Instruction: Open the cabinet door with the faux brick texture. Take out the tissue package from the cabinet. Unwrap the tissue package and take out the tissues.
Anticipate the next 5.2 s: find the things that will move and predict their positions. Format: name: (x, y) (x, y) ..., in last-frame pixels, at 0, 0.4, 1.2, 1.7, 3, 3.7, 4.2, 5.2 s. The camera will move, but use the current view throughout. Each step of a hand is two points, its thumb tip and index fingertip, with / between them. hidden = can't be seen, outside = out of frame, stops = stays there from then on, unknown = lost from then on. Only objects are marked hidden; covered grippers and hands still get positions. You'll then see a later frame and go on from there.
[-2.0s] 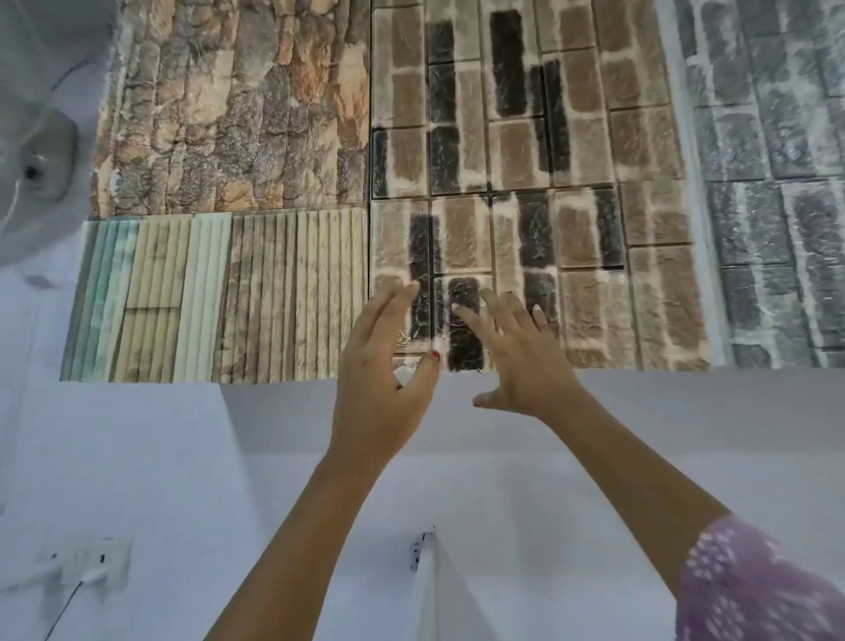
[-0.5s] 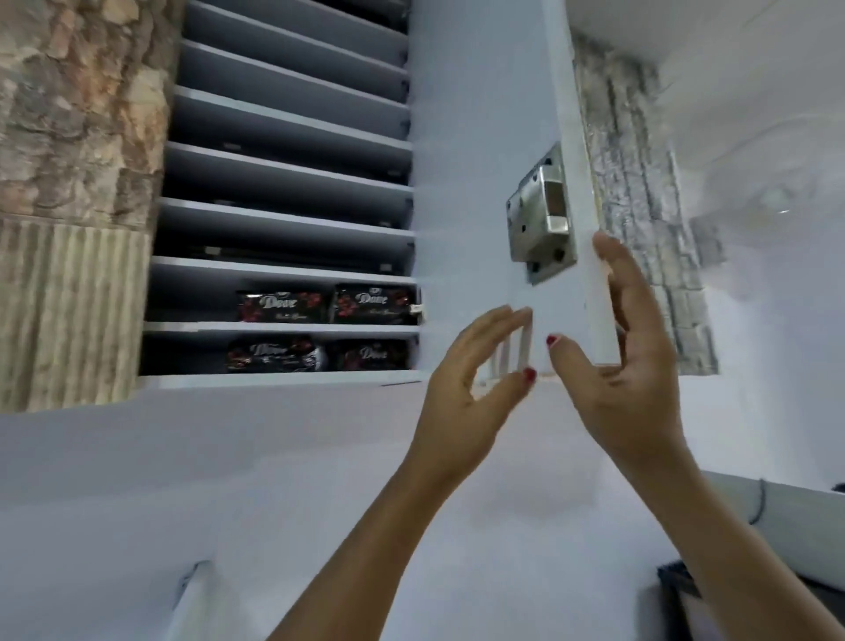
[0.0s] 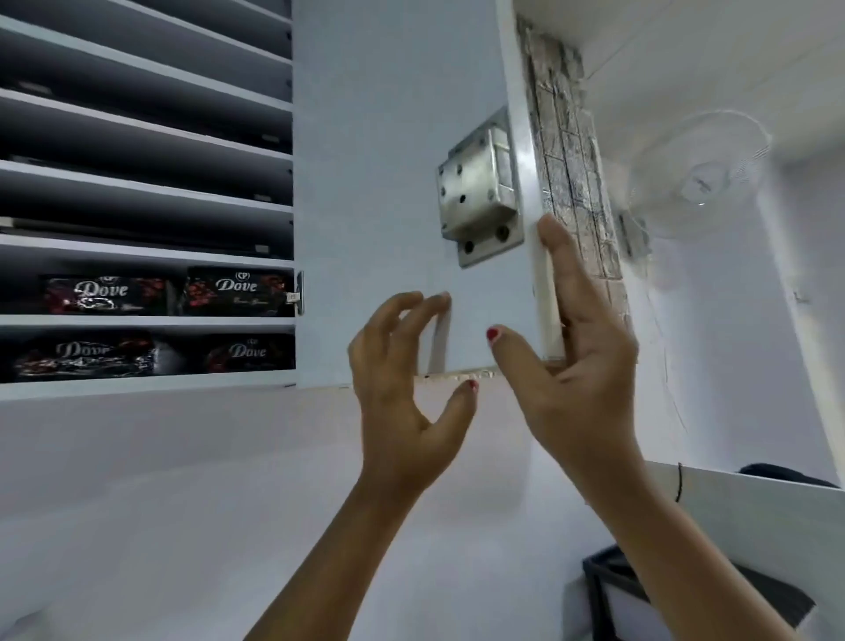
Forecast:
faux brick cabinet door: (416, 192) (400, 212) (400, 212) (400, 212) hidden hidden hidden hidden
black and clear Dove tissue wrapper: (95, 357) (95, 357) (95, 357) (65, 356) outside outside outside outside
left hand: (470, 373)/(446, 294) (415, 371)/(417, 286) outside outside outside outside outside outside
right hand: (493, 329)/(542, 221) (487, 345)/(500, 251) (128, 362)/(155, 349) (102, 355)/(116, 352) outside outside outside outside

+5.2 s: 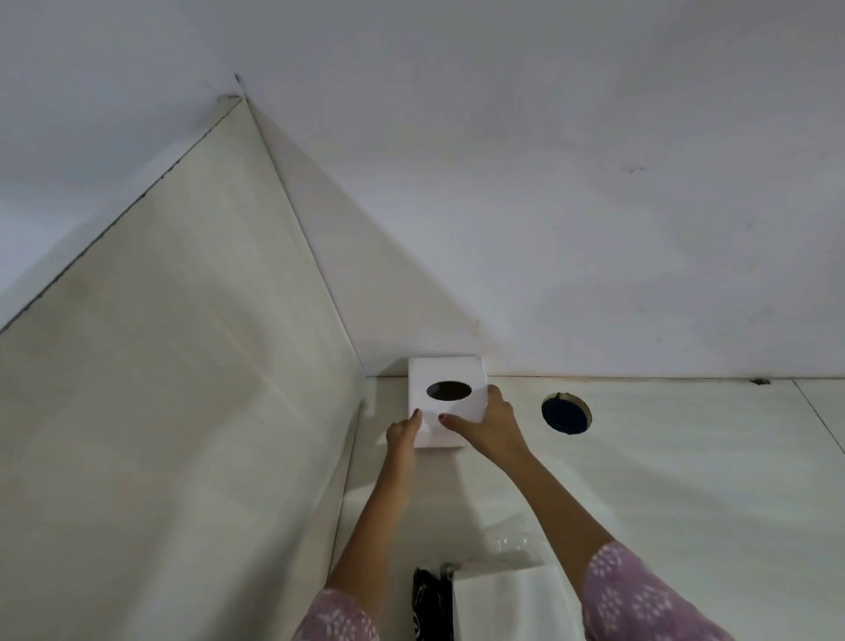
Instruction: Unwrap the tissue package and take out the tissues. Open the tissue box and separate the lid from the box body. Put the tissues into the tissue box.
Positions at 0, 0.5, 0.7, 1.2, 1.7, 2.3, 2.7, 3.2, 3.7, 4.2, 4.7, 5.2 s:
stack of white tissues: (508, 604) (508, 604) (508, 604) (508, 604) (508, 604) (508, 604) (508, 604) (507, 632) outside (549, 607) (588, 564) (609, 476)
white tissue box body with oval slot: (446, 400) (576, 606) outside hidden outside (639, 503) (700, 559) stops
gray square tissue box lid: hidden (509, 522) outside outside outside (436, 489) stops
left hand: (424, 410)/(421, 415) outside/(519, 586) outside/(518, 596) outside outside/(463, 602) (410, 462)/(419, 489) (490, 625)/(461, 626) outside outside/(542, 640) outside/(527, 586) (583, 546)/(561, 523) (583, 457)/(577, 470)
right hand: (436, 416)/(471, 394) outside/(539, 512) outside/(587, 603) outside (752, 631)/(653, 585) (649, 505)/(642, 514) outside/(582, 609) outside outside/(591, 591) outside/(582, 597) (625, 537)/(631, 527) (654, 475)/(647, 477)

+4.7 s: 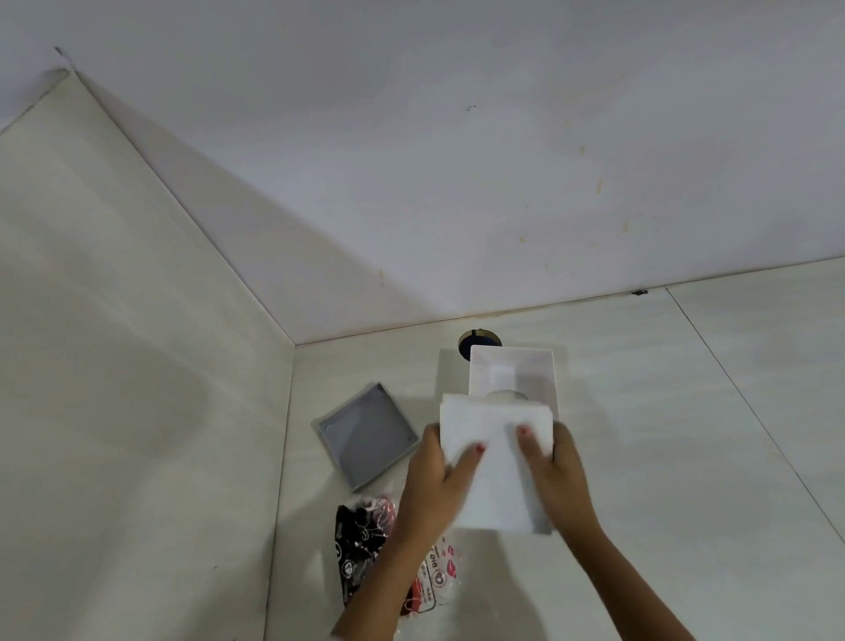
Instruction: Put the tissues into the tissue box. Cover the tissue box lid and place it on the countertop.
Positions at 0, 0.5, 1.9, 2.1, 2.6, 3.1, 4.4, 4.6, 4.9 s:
stack of white tissues: (496, 463) (514, 390) (501, 413) (488, 447) (470, 438) hidden hidden hidden hidden
white tissue box body with oval slot: (514, 378) (514, 378) (514, 378) (514, 378) (514, 378) (514, 378) (514, 378) (490, 451) (492, 455)
gray square tissue box lid: (367, 436) (367, 436) (367, 436) (367, 436) (360, 435) (456, 437) (501, 461) (498, 455) (494, 456)
left hand: (480, 444)/(462, 430) (485, 376)/(481, 388) (485, 437)/(492, 423) (474, 462)/(477, 433) (317, 469)/(325, 470) (463, 487)/(473, 477) (459, 465)/(457, 449) (455, 454)/(445, 435) (454, 456)/(426, 428)
right hand: (514, 430)/(523, 423) (542, 379)/(543, 385) (516, 439)/(512, 391) (499, 469)/(494, 436) (458, 421)/(457, 397) (486, 406)/(476, 390) (521, 420)/(527, 398) (517, 412)/(522, 395) (513, 415)/(529, 395)

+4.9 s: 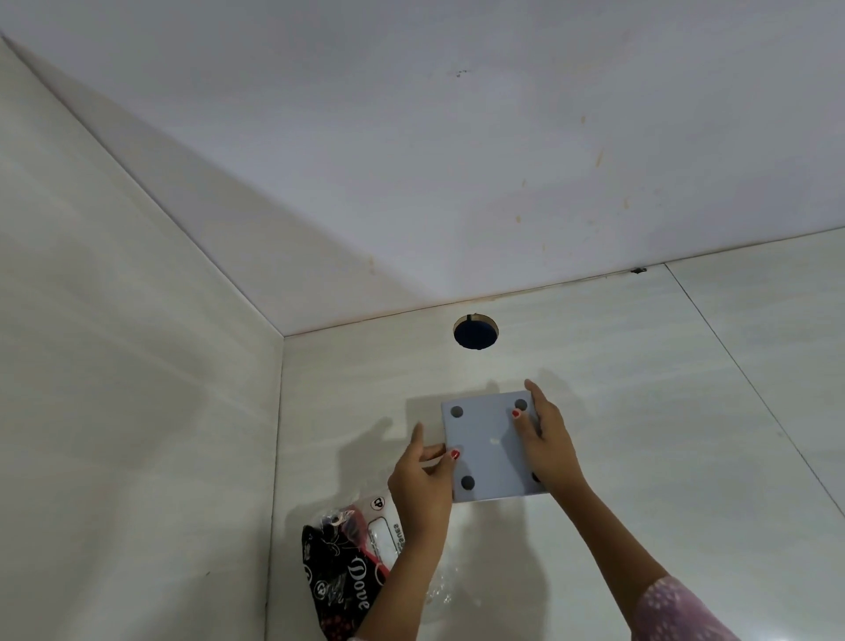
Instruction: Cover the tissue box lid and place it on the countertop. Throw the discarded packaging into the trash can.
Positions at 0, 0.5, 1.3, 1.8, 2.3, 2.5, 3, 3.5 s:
black and clear Dove tissue wrapper: (360, 566) (360, 566) (360, 566) (360, 566) (377, 634) outside outside outside
white tissue box body with oval slot: (494, 453) (504, 435) (371, 348) stops
gray square tissue box lid: (494, 445) (454, 436) hidden hidden hidden hidden hidden hidden
left hand: (452, 448)/(423, 420) (465, 421)/(458, 428) (348, 361)/(350, 351) (344, 373)/(316, 355) (380, 602)/(384, 579) outside outside outside
right hand: (513, 404)/(528, 381) (525, 376)/(502, 377) (390, 344)/(391, 344) (385, 348)/(414, 323) outside/(396, 520) outside/(409, 609) outside outside

